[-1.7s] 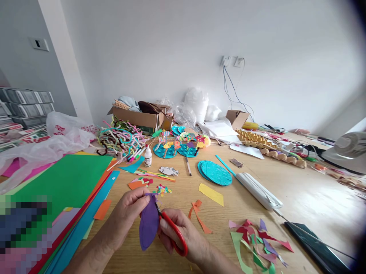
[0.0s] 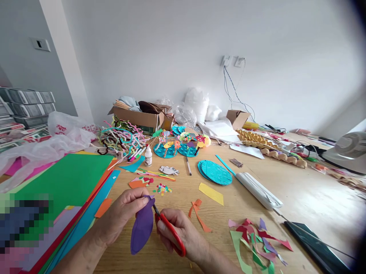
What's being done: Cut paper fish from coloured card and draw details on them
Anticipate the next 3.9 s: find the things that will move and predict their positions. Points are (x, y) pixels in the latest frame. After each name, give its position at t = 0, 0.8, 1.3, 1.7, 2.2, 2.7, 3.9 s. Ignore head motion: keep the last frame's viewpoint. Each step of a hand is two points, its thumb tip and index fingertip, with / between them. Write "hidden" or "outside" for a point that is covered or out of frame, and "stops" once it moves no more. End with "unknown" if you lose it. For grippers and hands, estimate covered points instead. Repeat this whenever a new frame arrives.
red-handled scissors: (168, 228) (165, 231) (165, 232) (165, 234) (165, 232) (174, 216) (166, 226)
purple card fish: (142, 226) (131, 233) (127, 237) (124, 240) (128, 234) (148, 190) hidden
left hand: (151, 198)/(143, 210) (148, 207)/(137, 214) (145, 211)/(135, 218) (142, 215)/(133, 221) (143, 213)/(138, 217) (159, 203)/(158, 198) unknown
right hand: (154, 222)/(166, 238) (154, 232)/(166, 239) (153, 232)/(165, 244) (151, 234)/(166, 246) (152, 231)/(166, 243) (167, 202)/(165, 219) (156, 214)/(160, 231)

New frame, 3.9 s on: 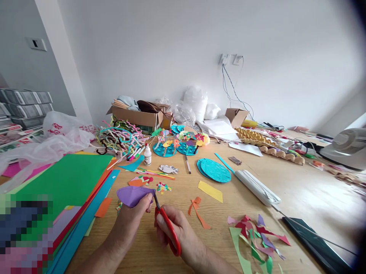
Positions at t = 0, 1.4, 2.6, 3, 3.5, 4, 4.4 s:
purple card fish: hidden (134, 193) (136, 188) (136, 188) (136, 187) (140, 183) (141, 182)
right hand: (156, 212)/(160, 229) (153, 217)/(161, 231) (154, 221)/(161, 232) stops

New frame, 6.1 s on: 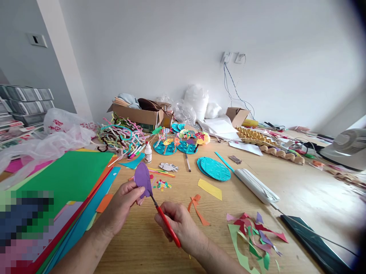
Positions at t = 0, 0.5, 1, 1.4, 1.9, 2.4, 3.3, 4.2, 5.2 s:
purple card fish: (143, 180) (144, 181) (143, 183) (144, 184) (144, 186) stops
left hand: (146, 187)/(140, 198) (147, 188)/(140, 200) (147, 187)/(142, 197) (151, 189)/(145, 198) stops
right hand: (152, 216)/(164, 225) (151, 216)/(163, 225) (154, 218)/(162, 226) (152, 212)/(160, 226) (155, 209)/(157, 226) (154, 208)/(159, 227) (153, 213)/(161, 226) (156, 215)/(161, 225) (152, 213)/(161, 225)

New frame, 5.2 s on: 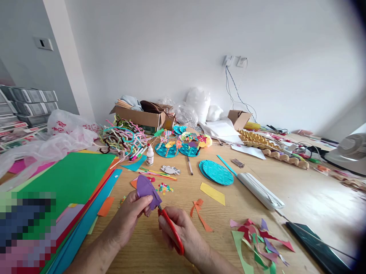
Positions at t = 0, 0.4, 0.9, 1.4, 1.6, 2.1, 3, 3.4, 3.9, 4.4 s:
purple card fish: (148, 192) (147, 193) (147, 194) (147, 196) (148, 197) (156, 200) stops
left hand: (153, 195)/(146, 207) (151, 192)/(146, 203) (151, 193)/(147, 204) (148, 187)/(146, 189) (149, 187)/(146, 189) (157, 194)/(153, 198) (157, 195)/(153, 204) (156, 195)/(152, 205) stops
right hand: (155, 218)/(163, 230) (154, 219)/(165, 232) (155, 219)/(165, 232) (155, 221)/(166, 231) (155, 221)/(164, 231) (164, 209)/(161, 226) (162, 212)/(159, 231) stops

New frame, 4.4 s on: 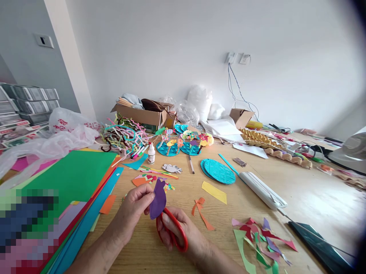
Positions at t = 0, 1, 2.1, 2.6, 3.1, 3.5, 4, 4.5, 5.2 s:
red-handled scissors: (170, 225) (171, 226) (171, 225) (172, 226) (172, 226) (172, 228) (171, 228) (174, 219) (178, 219)
purple card fish: (158, 199) (157, 201) (156, 202) (157, 204) (156, 205) (153, 208) (147, 213) (144, 205) (144, 217)
left hand: (157, 193)/(152, 204) (157, 193)/(149, 205) (156, 193)/(148, 205) (157, 195)/(149, 206) (156, 196)/(147, 206) (155, 198)/(144, 206) (151, 203)/(145, 209) (148, 192)/(147, 197) (149, 202)/(143, 202)
right hand: (162, 212)/(159, 230) (160, 213)/(164, 233) (158, 215)/(166, 234) (161, 215)/(166, 233) (162, 217)/(167, 236) (161, 219)/(167, 237) (158, 227)/(172, 236) (165, 213)/(170, 231) (171, 216)/(170, 229)

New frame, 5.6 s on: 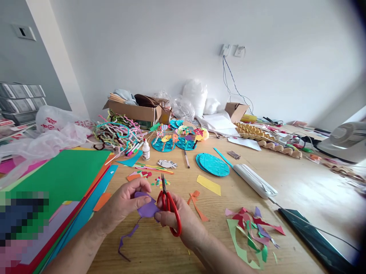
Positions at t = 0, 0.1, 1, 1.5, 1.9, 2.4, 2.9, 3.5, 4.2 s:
red-handled scissors: (169, 207) (170, 204) (164, 213) (166, 212) (172, 202) (165, 209) (160, 221) stops
purple card fish: (147, 205) (149, 201) (142, 194) (141, 194) (148, 199) (144, 198) (141, 195) stops
left hand: (152, 196)/(149, 193) (148, 187)/(149, 183) (149, 191)/(144, 198) (148, 190)/(143, 196) (155, 197)/(152, 202) (151, 190)/(146, 193) stops
right hand: (153, 218)/(160, 208) (155, 212)/(163, 205) (154, 208)/(159, 218) (156, 199)/(158, 213) (156, 210)/(163, 200) (153, 203)/(158, 209) (147, 207)/(151, 220) (146, 210)/(154, 222) (148, 206)/(157, 222)

